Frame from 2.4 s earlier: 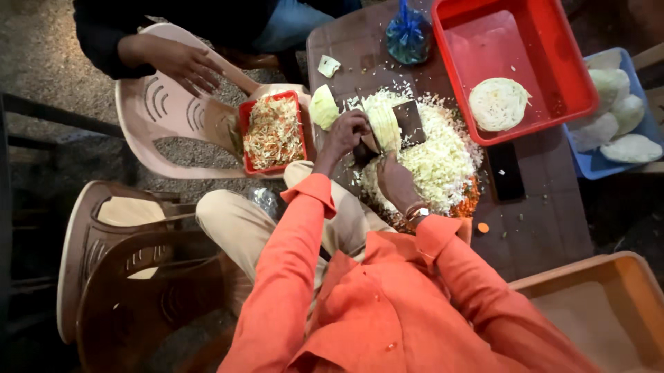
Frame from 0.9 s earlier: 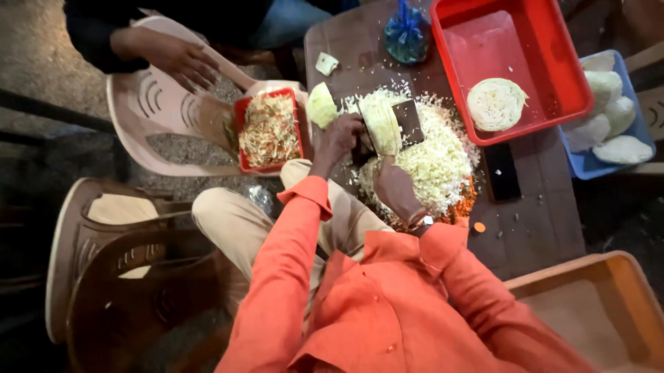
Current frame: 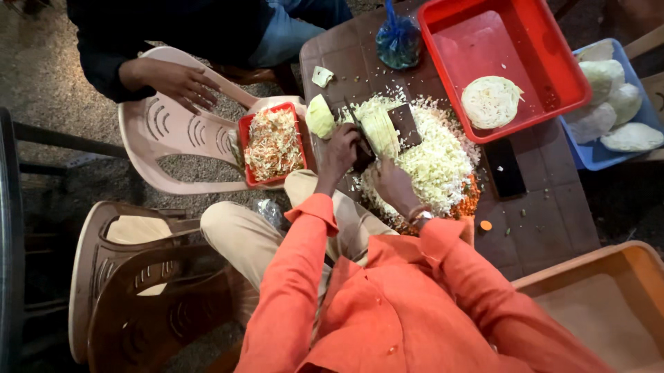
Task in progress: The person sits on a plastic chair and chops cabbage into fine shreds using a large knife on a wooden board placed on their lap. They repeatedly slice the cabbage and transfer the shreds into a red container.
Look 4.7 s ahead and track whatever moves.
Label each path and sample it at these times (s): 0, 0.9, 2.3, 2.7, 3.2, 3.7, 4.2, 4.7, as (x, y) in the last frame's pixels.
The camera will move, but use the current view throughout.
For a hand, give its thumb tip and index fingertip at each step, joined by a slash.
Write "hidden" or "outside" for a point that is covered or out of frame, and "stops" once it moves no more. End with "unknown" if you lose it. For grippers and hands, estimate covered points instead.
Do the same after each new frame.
large knife: (362, 133) (427, 148) (417, 144) (423, 145) (415, 144) (403, 138) (396, 133) (391, 131)
sliced cabbage chunk: (378, 131) (390, 125) (391, 143) (387, 143) stops
left hand: (354, 141)/(357, 137) (398, 145)/(382, 115) (390, 167)/(374, 128) (386, 168)/(371, 126) (388, 159)/(383, 125) (382, 151)/(384, 138) stops
right hand: (373, 168)/(382, 159) (415, 180)/(423, 181) (411, 181)/(419, 182) (418, 183)/(426, 185) (411, 183)/(420, 181) (406, 175)/(416, 177) (404, 165)/(415, 160) (399, 163)/(411, 163)

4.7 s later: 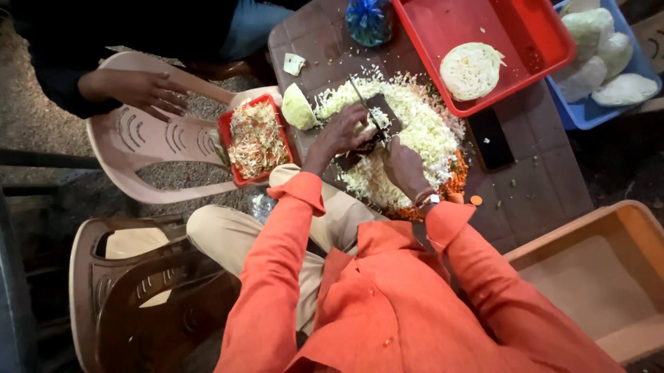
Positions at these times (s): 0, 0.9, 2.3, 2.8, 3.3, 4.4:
large knife: (370, 116) (368, 114) (361, 120) (357, 120) (356, 119) (353, 113)
sliced cabbage chunk: (365, 125) (364, 121) (354, 125) (352, 127) (349, 127) (347, 122)
left hand: (366, 136)/(363, 127) (369, 132)/(361, 121) (361, 140)/(352, 123) stops
right hand: (383, 148)/(395, 146) (378, 147)/(390, 143) (374, 154)/(385, 146) (372, 156)/(382, 143) (369, 158)/(380, 146) (363, 157)/(374, 146)

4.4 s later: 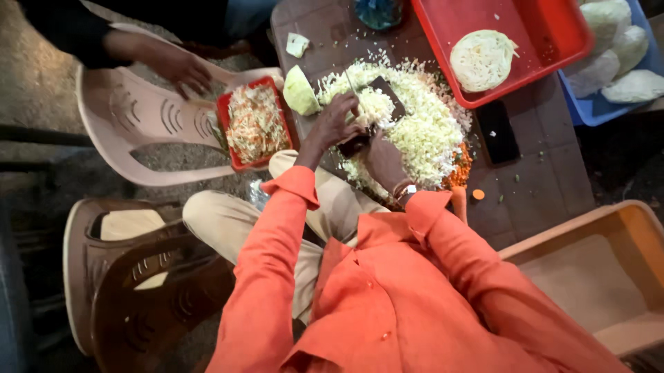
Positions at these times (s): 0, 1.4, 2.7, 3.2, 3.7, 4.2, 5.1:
large knife: (359, 106) (378, 117) (362, 113) (359, 115) (367, 113) (368, 113) (362, 124)
right hand: (367, 151)/(379, 140) (388, 159)/(400, 155) (366, 150)/(379, 136) (370, 162)/(382, 149) (381, 152)/(390, 148) (382, 154)/(392, 148) (371, 157)/(381, 142)

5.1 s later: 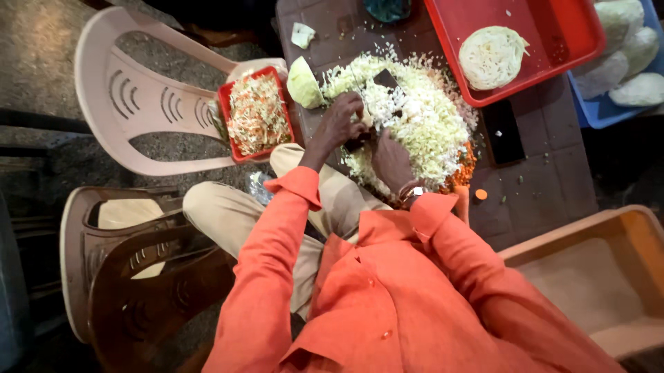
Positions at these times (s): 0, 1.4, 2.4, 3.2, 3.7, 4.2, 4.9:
large knife: (370, 116) (367, 124) (363, 124) (355, 112) (353, 113) (368, 118) (358, 120)
left hand: (365, 130)/(360, 119) (360, 134)/(358, 123) (356, 135)/(352, 125) (354, 136)/(353, 128) (357, 136)/(356, 127) (357, 135)/(354, 122) (354, 137)/(354, 135)
right hand: (378, 150)/(389, 136) (381, 164)/(392, 152) (377, 166)/(389, 154) (370, 147)/(381, 145) (368, 152)/(379, 142) (380, 160)/(393, 155) (376, 159)/(387, 152)

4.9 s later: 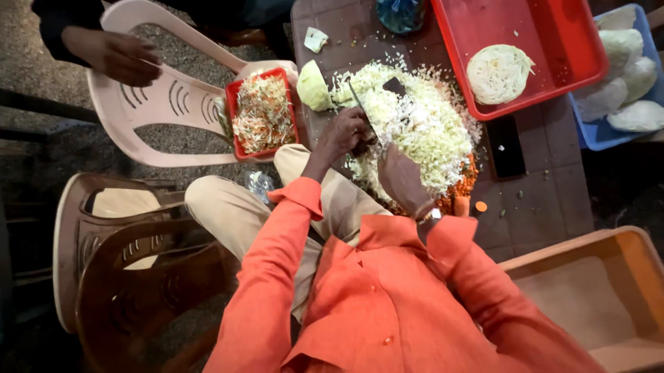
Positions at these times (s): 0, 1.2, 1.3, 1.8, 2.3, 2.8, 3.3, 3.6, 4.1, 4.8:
large knife: (365, 117) (368, 125) (363, 118) (363, 116) (358, 116) (358, 115) (359, 113) (405, 118) (495, 109) (449, 122)
left hand: (361, 134)/(360, 132) (364, 134)/(364, 134) (363, 136)/(364, 136) (360, 133)/(363, 134) (356, 136)/(364, 137) (354, 138)/(362, 138) (358, 137)/(362, 133) (380, 124)/(374, 100) (422, 137)/(422, 106) (428, 121)/(422, 90)
right hand: (381, 158)/(392, 151) (377, 171)/(388, 163) (375, 160)/(386, 149) (372, 159)/(383, 155) (372, 158)/(383, 151) (372, 157)/(386, 150) (372, 153)/(384, 148) (406, 166)/(416, 165) (470, 160)/(476, 160) (441, 171)/(453, 170)

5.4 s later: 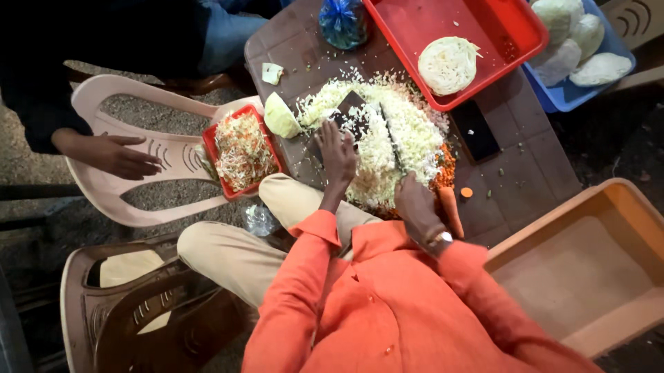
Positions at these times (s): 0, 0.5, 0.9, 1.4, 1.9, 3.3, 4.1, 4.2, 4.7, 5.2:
large knife: (392, 143) (399, 140) (414, 115) (420, 128) (407, 139) (344, 172) (363, 142) (361, 140) (329, 126) (342, 119)
pale green cabbage wedge: (281, 116) (281, 116) (281, 116) (281, 116) (281, 116) (270, 122) (318, 115) (331, 121) (333, 130) (335, 130)
left hand: (350, 135)/(332, 118) (383, 146)/(373, 122) (398, 147)/(393, 120) (379, 137)/(369, 111) (407, 169)/(401, 134) (277, 123)/(263, 121) (322, 134)/(302, 109) (329, 142)/(302, 105) (330, 157)/(310, 115) (331, 152)/(320, 131)
right hand: (398, 180)/(409, 179) (405, 174)/(416, 172) (415, 176)/(414, 168) (411, 182)/(418, 181) (399, 190)/(402, 187) (361, 205)/(370, 195) (370, 188)/(377, 180) (367, 187)/(373, 177) (348, 173)/(359, 166) (352, 170)/(362, 168)

